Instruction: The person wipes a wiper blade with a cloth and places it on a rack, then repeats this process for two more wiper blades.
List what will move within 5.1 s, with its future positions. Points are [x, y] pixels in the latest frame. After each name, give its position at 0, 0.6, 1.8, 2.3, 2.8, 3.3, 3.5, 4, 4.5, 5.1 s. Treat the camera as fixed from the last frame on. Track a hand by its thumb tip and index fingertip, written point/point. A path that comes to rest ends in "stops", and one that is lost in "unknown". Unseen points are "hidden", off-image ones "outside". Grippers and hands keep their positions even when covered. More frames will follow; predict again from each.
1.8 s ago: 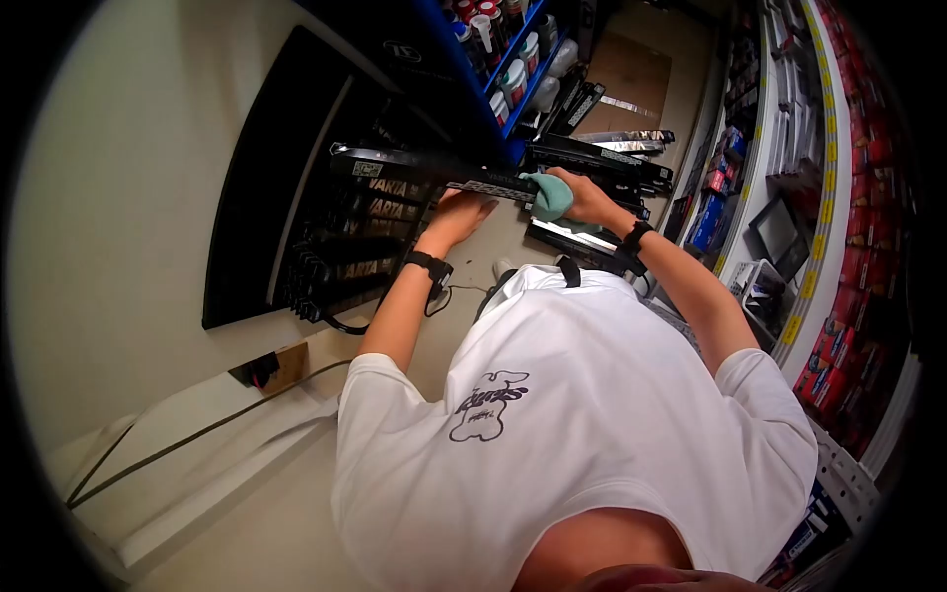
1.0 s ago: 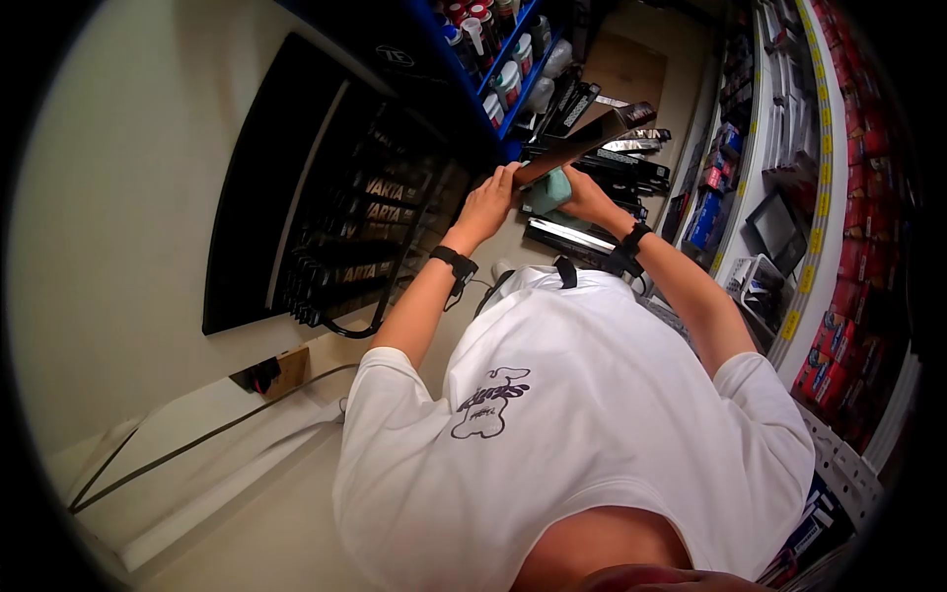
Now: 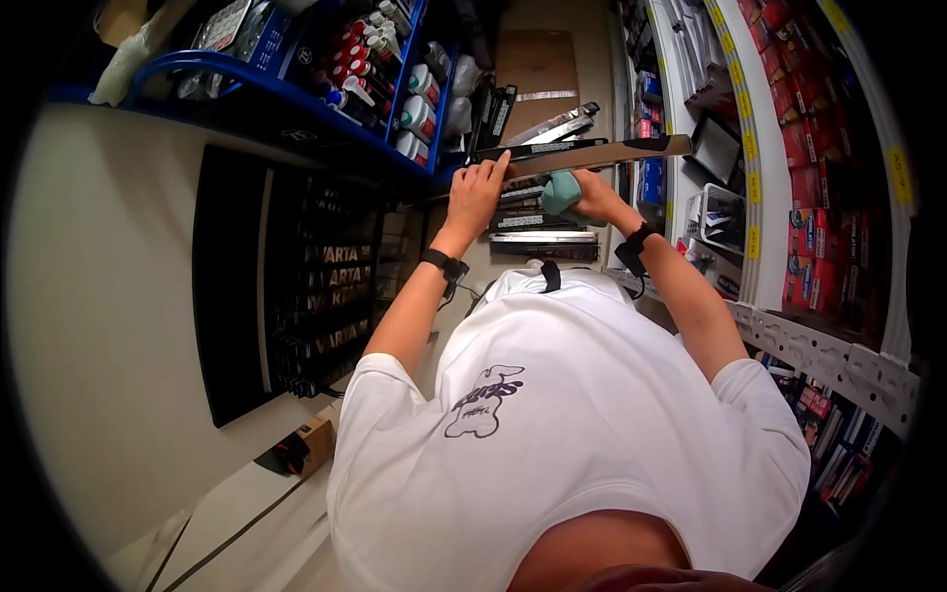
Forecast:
green cleaning cloth: [559, 192] [561, 192] [544, 164] [531, 153] [492, 161] [462, 212] [478, 199] [448, 187] [397, 211] [389, 238]
black packaged wiper blade: [540, 163] [479, 194] [428, 239] [419, 238] [412, 245] [409, 286] [401, 297] [380, 322] [373, 347] [375, 347]
left hand: [499, 178]/[506, 148] [476, 203]/[466, 184] [420, 235]/[424, 229] [426, 235]/[411, 214] [424, 243]/[406, 217] [423, 264]/[417, 250] [415, 280]/[410, 264] [386, 326]/[372, 316] [374, 363]/[357, 347] [364, 354]/[359, 343]
right hand: [564, 199]/[558, 171] [571, 199]/[564, 163] [544, 166]/[515, 154] [531, 157]/[496, 146] [499, 188]/[453, 165] [455, 226]/[422, 220] [475, 201]/[444, 201] [451, 180]/[415, 175] [391, 198]/[365, 204] [397, 211]/[381, 221]

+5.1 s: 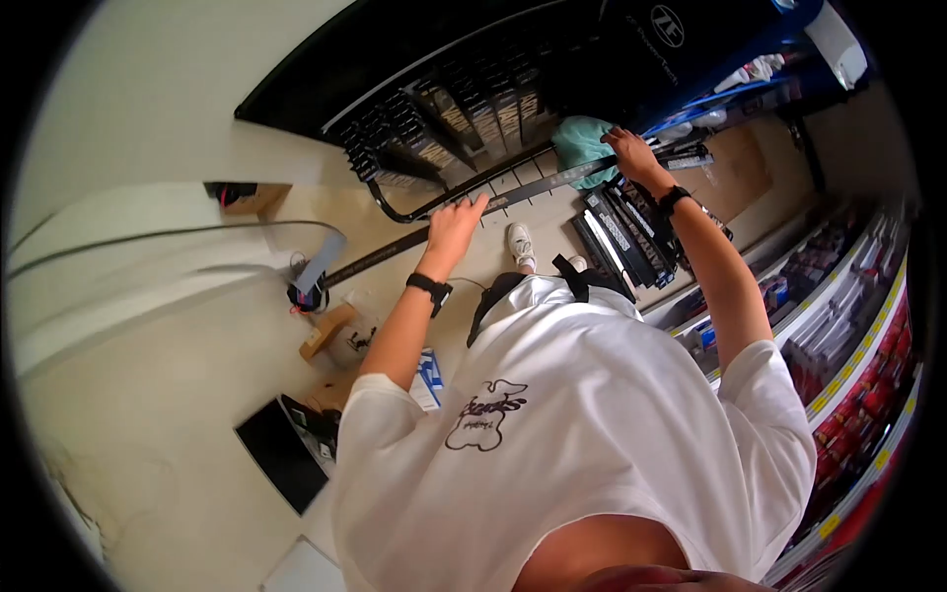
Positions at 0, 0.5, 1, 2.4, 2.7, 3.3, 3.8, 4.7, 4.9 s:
black packaged wiper blade: [481, 209] [523, 209] [612, 205] [624, 223] [588, 231] [505, 260] [472, 267] [454, 262] [453, 261]
left hand: [472, 205]/[482, 193] [560, 207]/[567, 192] [561, 200]/[570, 184] [561, 248]/[570, 225] [558, 261]/[552, 232] [489, 271]/[485, 260] [464, 275]/[457, 264] [451, 263]/[446, 258] [451, 261]/[446, 255]
right hand: [626, 154]/[606, 140] [607, 208]/[603, 187] [679, 226]/[680, 204] [604, 237]/[601, 224] [566, 241]/[558, 232] [506, 259]/[492, 241] [474, 275]/[467, 261] [450, 256]/[452, 250] [453, 250]/[455, 248]

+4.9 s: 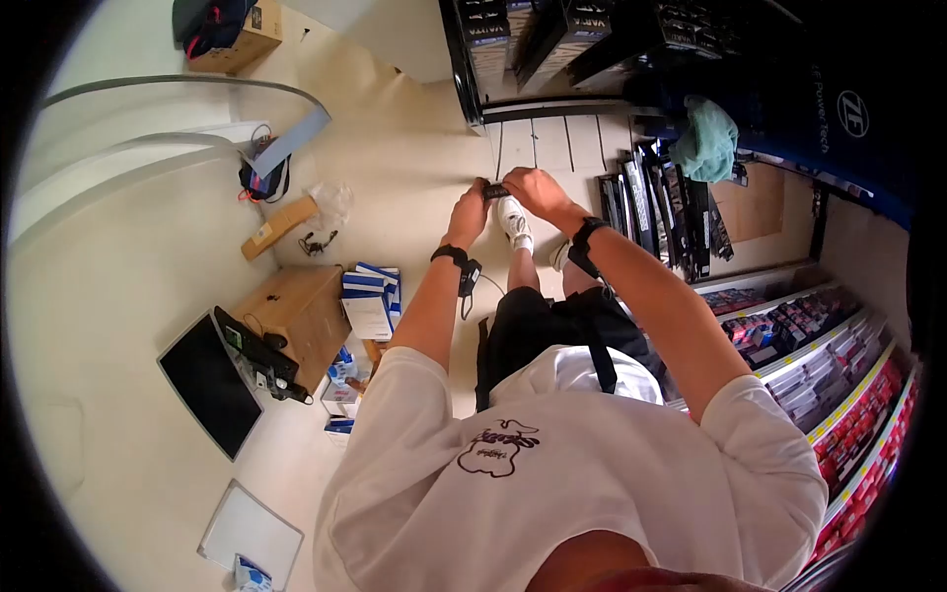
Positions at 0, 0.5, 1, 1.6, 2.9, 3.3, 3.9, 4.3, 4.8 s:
black packaged wiper blade: [496, 191] [496, 155] [504, 123] [510, 132] stops
black packaged wiper blade: hidden hidden hidden hidden [687, 215] [687, 215] [687, 215] [672, 207] [667, 204]
left hand: [489, 189]/[484, 179] [488, 176]/[481, 156] [496, 202]/[501, 194] [552, 217]/[555, 213] [669, 227]/[669, 226] [670, 204]/[674, 203] [669, 191]/[673, 189] [662, 183]/[668, 183] [659, 181]/[662, 182]
right hand: [507, 180]/[509, 178] [521, 150]/[521, 148] [519, 123]/[522, 125] [615, 193]/[614, 191] [699, 284]/[699, 282] [692, 270]/[695, 265] [685, 251]/[697, 238] [674, 244]/[687, 234] [673, 237]/[681, 227]

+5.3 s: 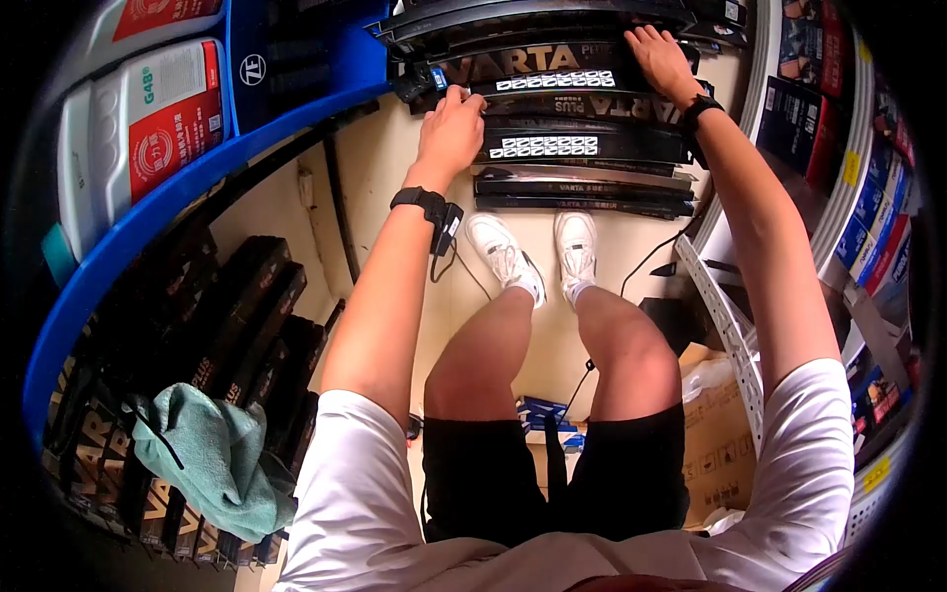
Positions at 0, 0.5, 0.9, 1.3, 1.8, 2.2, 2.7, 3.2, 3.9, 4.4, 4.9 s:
green cleaning cloth: [212, 459] [212, 459] [212, 459] [212, 459] [212, 459] [212, 459] [212, 459] [220, 428] outside outside hidden
black packaged wiper blade: [556, 80] [591, 83] [586, 45] hidden hidden outside [382, 536] [402, 527] outside outside hidden
left hand: [475, 112]/[480, 102] [455, 150]/[463, 140] [426, 225]/[438, 205] [477, 485]/[453, 444] outside [419, 532]/[387, 520] [401, 497]/[379, 472] [400, 520]/[385, 502] [393, 580]/[384, 569] outside outside
right hand: [647, 47]/[632, 30] [694, 109]/[665, 79] [726, 170]/[709, 121] [677, 449]/[779, 327] outside [481, 587]/[490, 553] [342, 537]/[296, 524] [263, 454]/[209, 436] outside outside unknown

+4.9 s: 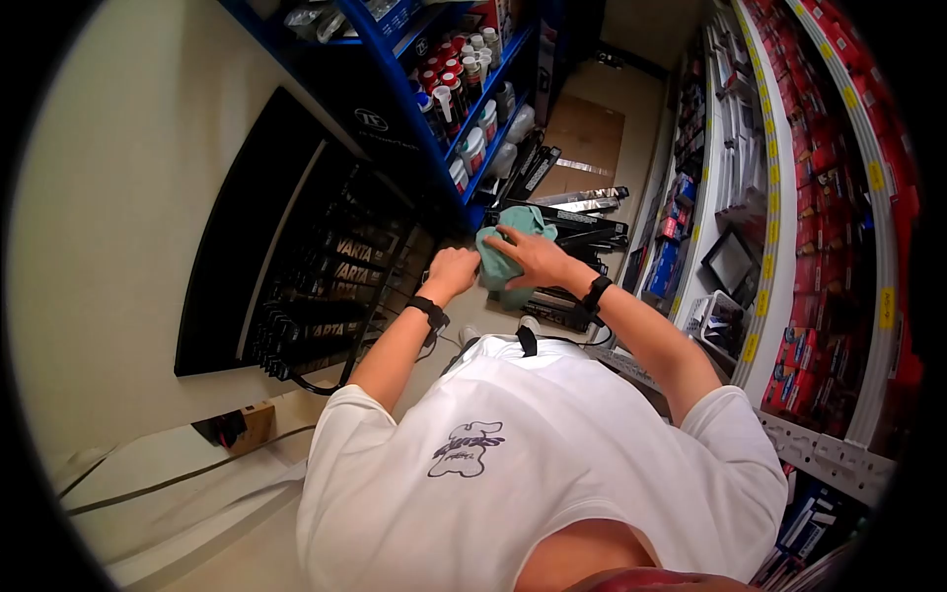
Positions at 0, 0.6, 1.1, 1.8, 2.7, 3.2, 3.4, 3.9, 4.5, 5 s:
green cleaning cloth: [512, 249] [541, 225] [606, 209] [535, 217] [519, 240] [600, 223] [612, 227] [566, 247] [547, 257] [560, 247]
black packaged wiper blade: [511, 259] [501, 244] [510, 245] [497, 237] [516, 236] [500, 250] [506, 248] [486, 211] [494, 201] [513, 232]
left hand: [467, 266]/[468, 264] [453, 256]/[468, 236] [437, 264]/[439, 238] [471, 260]/[458, 232] [458, 268]/[446, 263] [458, 268]/[444, 264] [456, 262]/[448, 256] [486, 241]/[491, 231] [508, 238]/[497, 224] [519, 255]/[521, 234]
right hand: [512, 286]/[492, 241] [528, 229]/[523, 222] [605, 216]/[595, 207] [536, 237]/[520, 217] [504, 241]/[492, 230] [607, 217]/[592, 200] [604, 235]/[589, 209] [570, 239]/[563, 213] [537, 251]/[533, 217] [570, 235]/[566, 214]

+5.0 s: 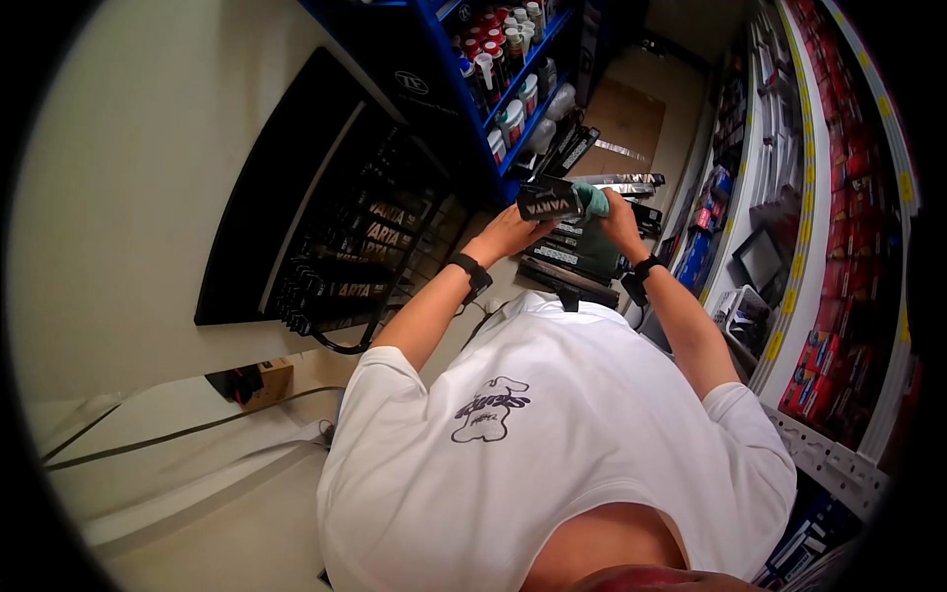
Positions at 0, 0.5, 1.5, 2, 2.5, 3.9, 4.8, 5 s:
green cleaning cloth: [593, 222] [633, 246] [642, 234] [612, 170] [616, 206] [637, 230] [633, 214] [634, 215]
black packaged wiper blade: [547, 201] [593, 214] [573, 214] [530, 219] [508, 237] [495, 239] stops
left hand: [552, 224]/[555, 202] [564, 224]/[574, 202] [545, 230]/[560, 202] [524, 222]/[531, 208] [516, 234]/[523, 221] [498, 242]/[514, 218] [492, 240]/[506, 216] [491, 240]/[506, 215]
right hand: [604, 211]/[601, 189] [647, 222]/[645, 197] [655, 220]/[658, 203] [604, 202]/[606, 169] [611, 218]/[607, 185] [631, 210]/[621, 183] stops

